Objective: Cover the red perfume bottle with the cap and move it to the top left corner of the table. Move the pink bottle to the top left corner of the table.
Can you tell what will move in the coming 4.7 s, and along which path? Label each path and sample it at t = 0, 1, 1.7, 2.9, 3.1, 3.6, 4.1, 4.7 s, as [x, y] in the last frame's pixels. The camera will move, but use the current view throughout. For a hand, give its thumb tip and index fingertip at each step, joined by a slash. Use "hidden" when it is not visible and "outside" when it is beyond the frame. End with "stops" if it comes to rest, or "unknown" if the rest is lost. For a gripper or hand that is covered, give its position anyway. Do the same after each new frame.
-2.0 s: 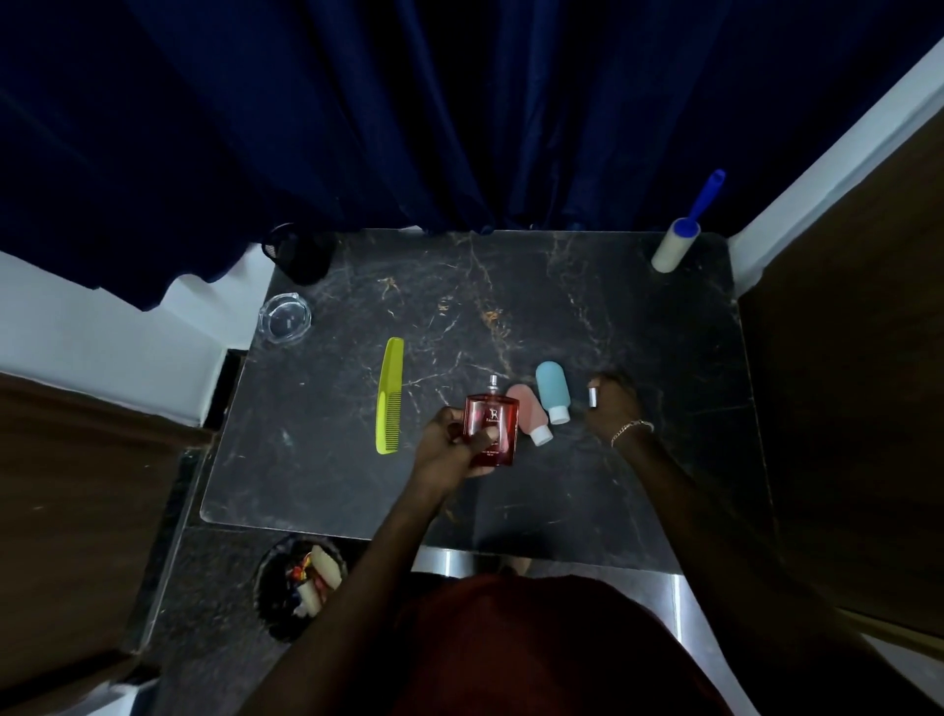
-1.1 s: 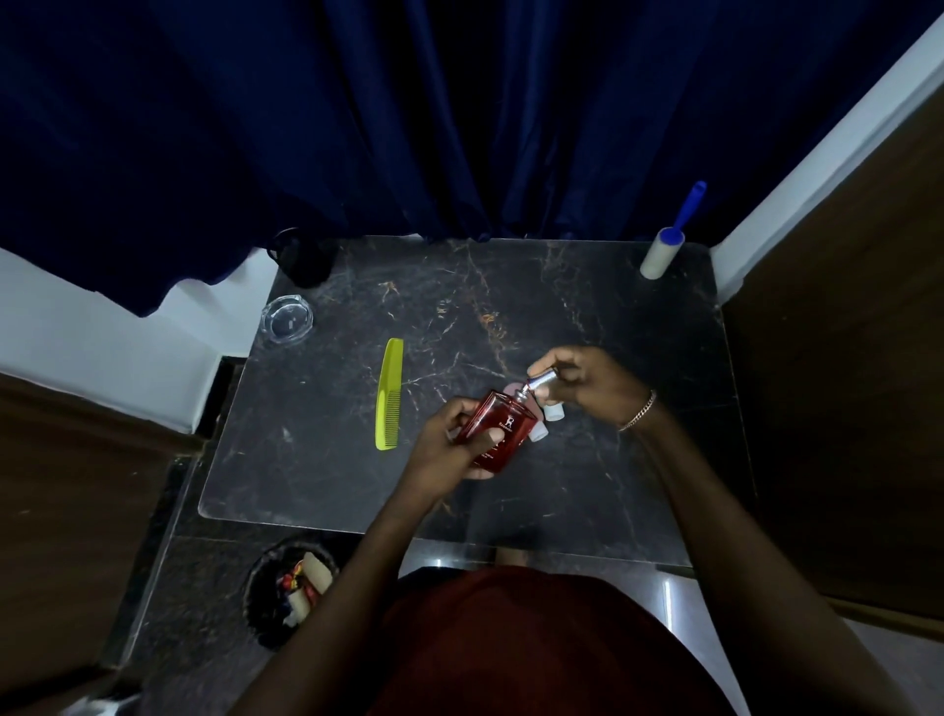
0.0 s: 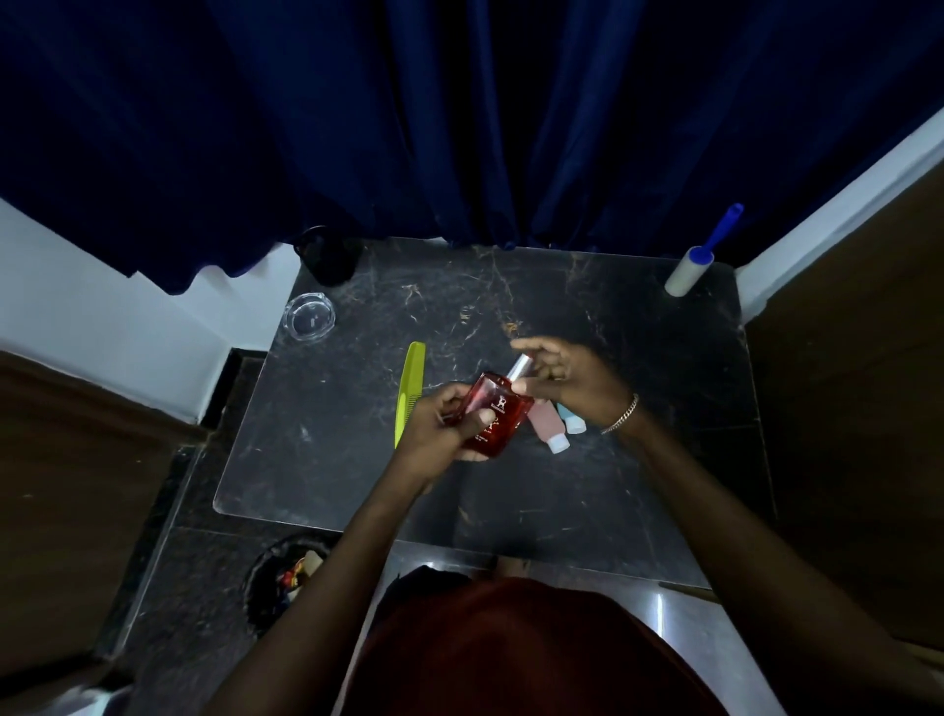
red perfume bottle: [491, 412] [414, 299] [394, 259] stops
silver perfume cap with red top: [519, 368] [414, 271] [390, 236] [382, 236] stops
pink squeeze bottle: [547, 424] [547, 424] [547, 424] [547, 424] [547, 424] [547, 424] [547, 424] [528, 424]
left hand: [489, 416]/[485, 399] [403, 322]/[394, 293] [387, 293]/[379, 258] [379, 301]/[362, 272] [386, 313]/[375, 277] [476, 382]/[470, 339] [532, 422]/[531, 423] [539, 430]/[540, 438]
right hand: [518, 391]/[514, 351] [419, 314]/[426, 293] [398, 270]/[403, 248] [407, 291]/[424, 253] [408, 302]/[432, 267] [509, 381]/[536, 355] [558, 433]/[556, 428] [556, 440]/[554, 440]

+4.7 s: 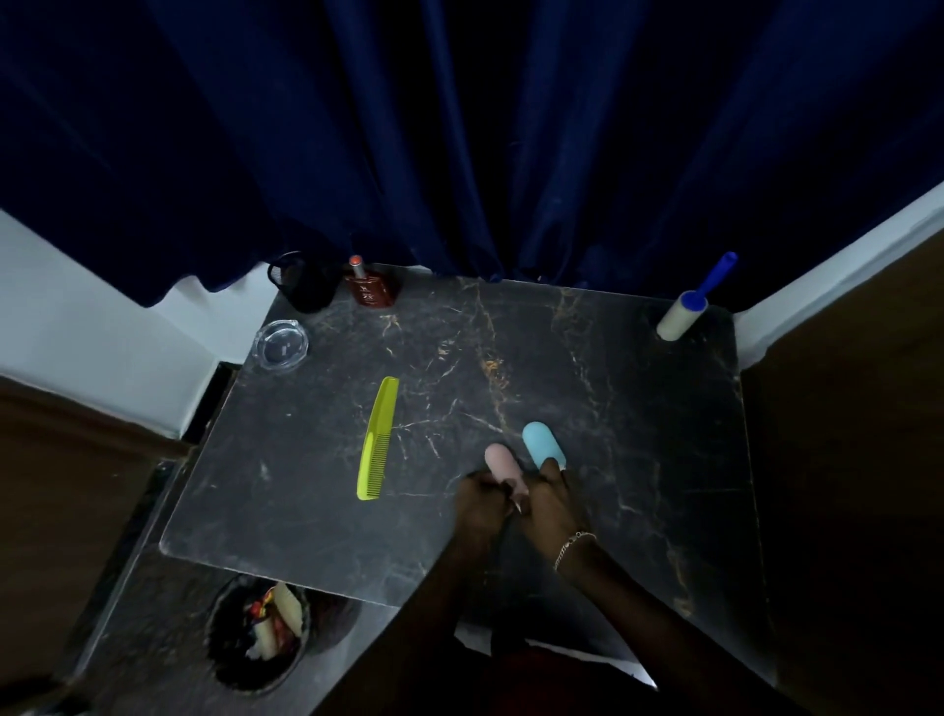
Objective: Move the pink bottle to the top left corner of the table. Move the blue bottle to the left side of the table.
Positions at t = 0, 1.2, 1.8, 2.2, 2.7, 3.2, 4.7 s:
pink squeeze bottle: [504, 469] [366, 349] [357, 322] stops
left hand: [509, 484]/[511, 493] [347, 378]/[350, 345] [345, 359]/[344, 322] [348, 359]/[346, 324] [341, 371]/[330, 343] [387, 421]/[390, 381] [538, 446]/[522, 438]
right hand: [527, 497]/[525, 495] [370, 371]/[377, 356] [371, 336]/[368, 320] [368, 337]/[368, 318] [356, 355]/[376, 322] [410, 420]/[431, 386] [540, 452]/[546, 451]

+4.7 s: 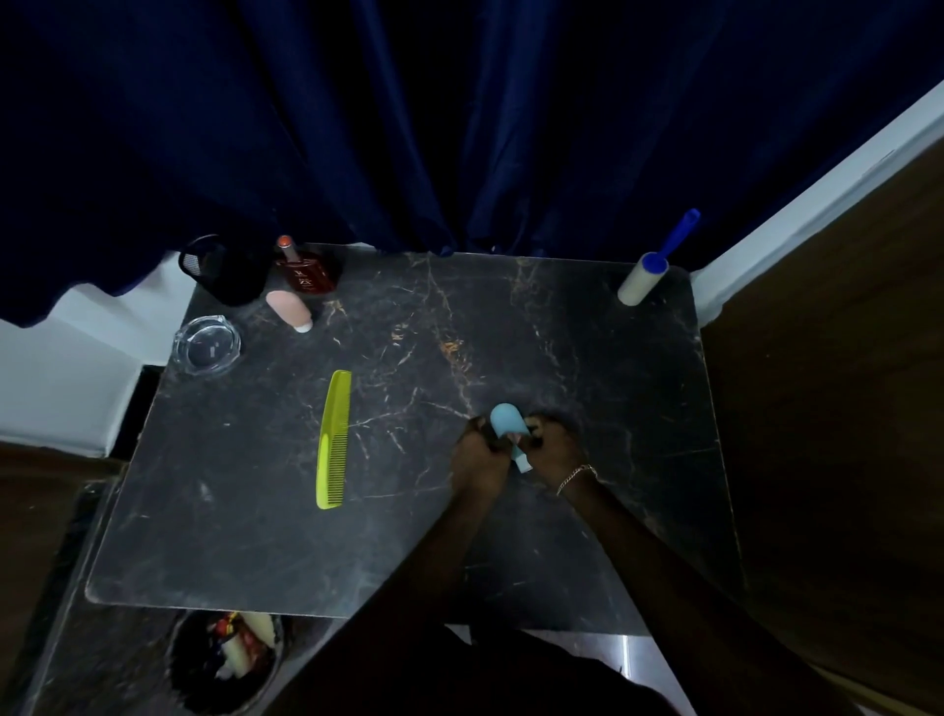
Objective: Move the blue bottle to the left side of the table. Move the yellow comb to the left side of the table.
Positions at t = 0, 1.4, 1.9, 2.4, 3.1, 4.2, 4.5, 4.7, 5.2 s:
blue squeeze bottle: [510, 431] [296, 363] [261, 368] stops
yellow comb: [333, 440] [333, 440] [333, 440] [333, 440] [333, 440] [343, 443] [358, 408] [359, 388] [364, 374]
left hand: [509, 431]/[491, 422] [301, 391]/[286, 367] [255, 386]/[246, 366] [251, 391]/[248, 371] [245, 401]/[235, 377] [323, 442]/[328, 434] [316, 395]/[335, 416] [333, 379]/[347, 387] [351, 387]/[356, 377]
right hand: [512, 436]/[517, 433] [302, 381]/[307, 364] [274, 384]/[272, 364] [277, 387]/[278, 365] [282, 399]/[291, 361] [348, 450]/[361, 441] [359, 419]/[359, 416] [369, 393]/[363, 378] [371, 388]/[379, 366]

